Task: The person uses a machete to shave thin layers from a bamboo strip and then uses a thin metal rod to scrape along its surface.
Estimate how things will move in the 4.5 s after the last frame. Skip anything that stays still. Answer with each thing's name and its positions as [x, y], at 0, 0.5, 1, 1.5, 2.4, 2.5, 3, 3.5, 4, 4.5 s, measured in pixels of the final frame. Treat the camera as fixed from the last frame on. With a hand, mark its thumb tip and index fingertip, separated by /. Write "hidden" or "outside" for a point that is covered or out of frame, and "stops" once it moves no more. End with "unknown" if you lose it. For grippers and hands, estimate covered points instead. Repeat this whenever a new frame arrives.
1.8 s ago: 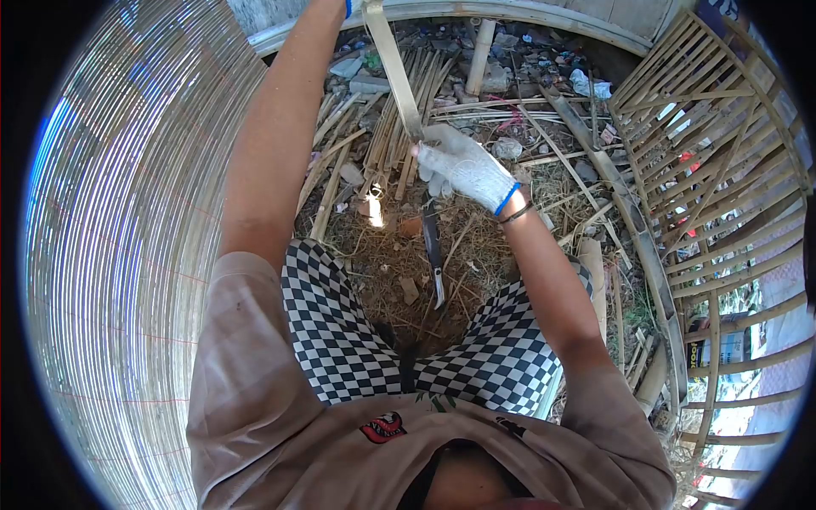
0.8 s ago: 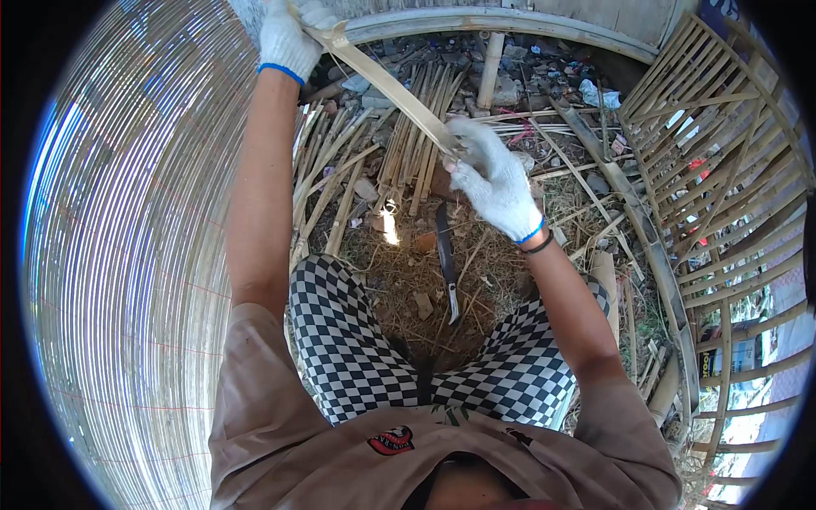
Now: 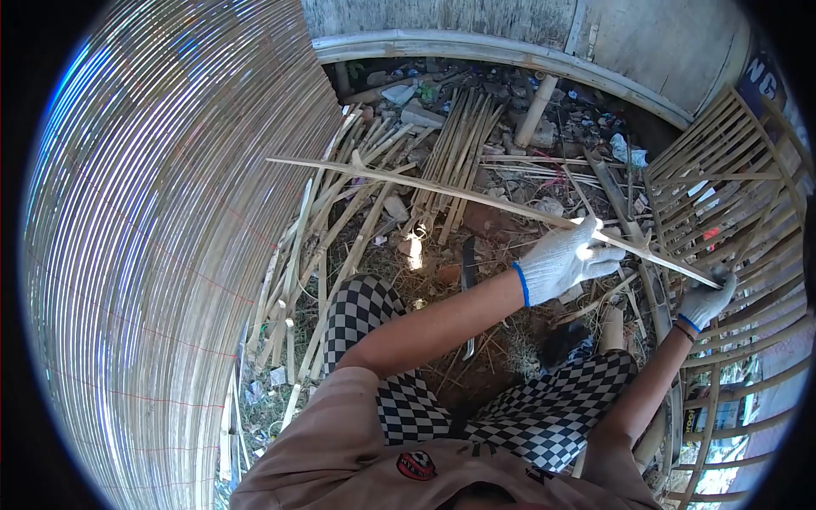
long flat bamboo strip: [510, 207] [528, 155] [532, 181] [517, 161] [418, 79] [419, 78] [474, 99] [498, 129] [505, 143] [513, 154]
dark-bladed machete: [469, 283] [469, 283] [469, 283] [469, 283] [483, 267] [490, 250] [614, 116] [578, 117] [569, 124] [574, 123]
left hand: [594, 217]/[604, 228] [520, 154]/[525, 156] [528, 216]/[530, 175] [525, 171]/[527, 153] [431, 97]/[433, 89] [431, 98]/[435, 89] [475, 117]/[475, 111] [507, 147]/[506, 138] [512, 157]/[511, 147] [519, 162]/[517, 152]
right hand: [732, 275]/[725, 267] [688, 244]/[676, 222] [593, 213]/[582, 215] [670, 188]/[644, 166] [479, 277]/[478, 292] [489, 258]/[486, 278] [605, 189]/[578, 186] [599, 204]/[602, 175] [597, 206]/[602, 166] [591, 207]/[596, 177]

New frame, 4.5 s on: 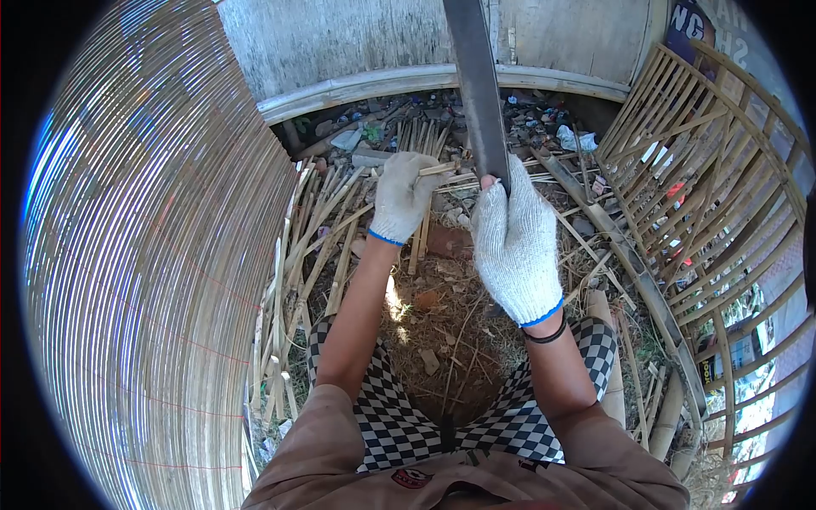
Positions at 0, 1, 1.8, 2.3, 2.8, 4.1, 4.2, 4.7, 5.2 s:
long flat bamboo strip: [432, 170] [437, 175] [425, 171] [419, 171] [590, 140] [556, 130] [571, 124] [564, 114] [567, 123]
dark-bladed machete: [487, 127] [491, 149] [439, 148] [422, 157] [712, 242] [706, 146] [739, 133] [712, 239] [722, 124]
left hand: [438, 175]/[436, 167] [447, 179]/[438, 169] [446, 157]/[426, 175] [431, 160]/[417, 174] [625, 138]/[589, 155] [573, 122]/[553, 139] [587, 118]/[564, 134] [586, 104]/[569, 115] [583, 117]/[564, 128]
right hand: [486, 186]/[488, 161] [492, 196]/[497, 173] [476, 182]/[476, 167] [452, 185]/[454, 168] [758, 209]/[746, 211] [652, 109]/[645, 111] [679, 105]/[665, 118] [662, 71]/[661, 95] [653, 104]/[650, 130]

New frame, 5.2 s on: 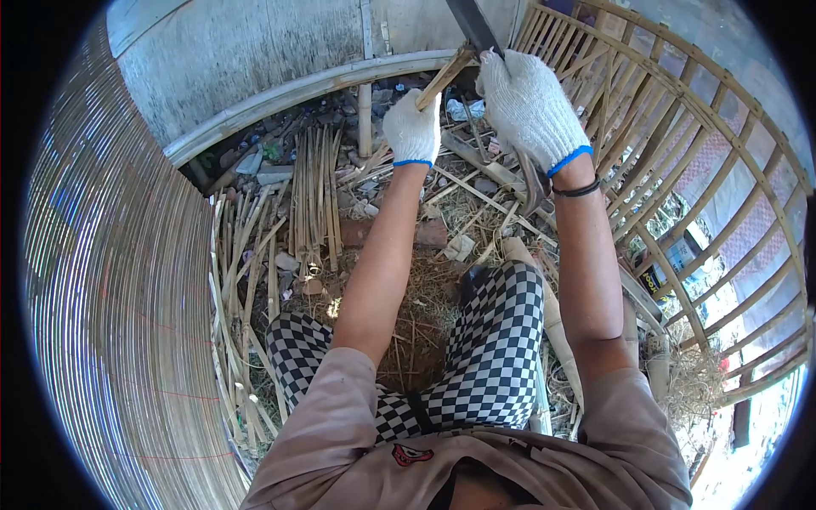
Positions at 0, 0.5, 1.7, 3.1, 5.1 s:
long flat bamboo strip: [427, 94] [429, 70] [428, 46] [415, 73] hidden
dark-bladed machete: [486, 45] [482, 35] [467, 18] [474, 25] hidden
left hand: [439, 86]/[426, 99] [440, 75]/[437, 74] [452, 35]/[444, 20] [449, 45]/[441, 36] unknown
right hand: [483, 55]/[491, 79] [475, 48]/[489, 59] [468, 37]/[485, 40] [466, 34]/[484, 54] unknown

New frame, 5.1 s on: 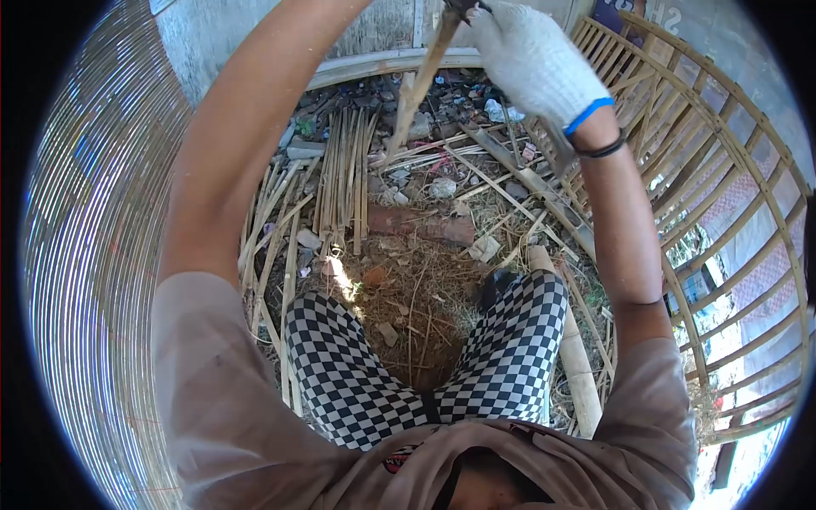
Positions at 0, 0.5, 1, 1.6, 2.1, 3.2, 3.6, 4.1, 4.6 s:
long flat bamboo strip: hidden hidden hidden [456, 25] [462, 6] [475, 8] [463, 5] [468, 25] [460, 28]

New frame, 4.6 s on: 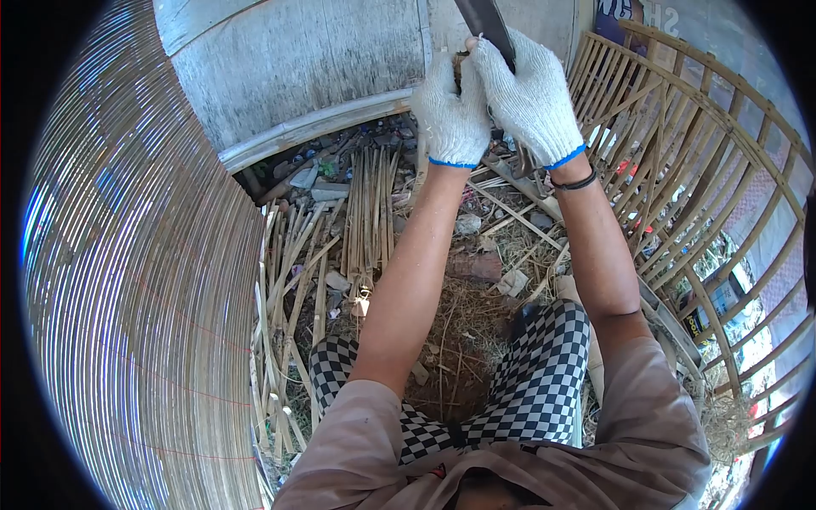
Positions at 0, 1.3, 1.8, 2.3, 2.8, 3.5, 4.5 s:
long flat bamboo strip: [456, 74] [345, 164] [395, 130] [437, 120] [443, 113] [432, 115] [367, 118]
dark-bladed machete: [495, 36] [596, 183] [560, 276] [579, 279] [572, 294] [583, 296] [593, 229]
left hand: [470, 59]/[471, 74] [270, 95]/[293, 96] [336, 4]/[361, 22] outside outside outside [357, 64]/[348, 66]
right hand: [472, 45]/[483, 47] [583, 188]/[591, 191] [557, 298]/[560, 306] [573, 295]/[573, 304] [572, 313]/[569, 324] [580, 315]/[583, 319] [596, 248]/[598, 235]

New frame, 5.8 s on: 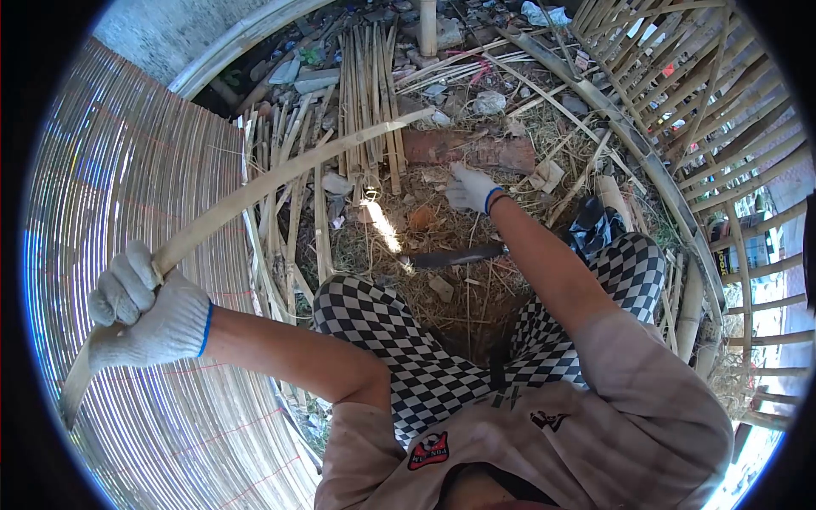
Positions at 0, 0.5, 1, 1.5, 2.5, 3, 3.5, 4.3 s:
long flat bamboo strip: [236, 201] [235, 225] [218, 210] [240, 192] [172, 243] [158, 261] [172, 214] [200, 208]
dark-bladed machete: [462, 256] [462, 256] [462, 256] [462, 256] [474, 264] [489, 229] [489, 106] [329, 152]
thin metal rod: hidden [469, 108] [453, 143] [514, 145] [556, 159] stops
left hand: [93, 363]/[117, 325] [95, 356]/[115, 328] [115, 255]/[131, 233] [167, 230]/[194, 193] [92, 288]/[131, 243] [105, 298]/[143, 248] [134, 265]/[169, 190] [164, 265]/[193, 168]
right hand: [452, 165]/[449, 180] [461, 120]/[462, 123] [454, 131]/[450, 137] [516, 131]/[511, 138] [501, 264]/[505, 254] [525, 233]/[521, 223] [523, 144]/[523, 138] [366, 193]/[374, 172]

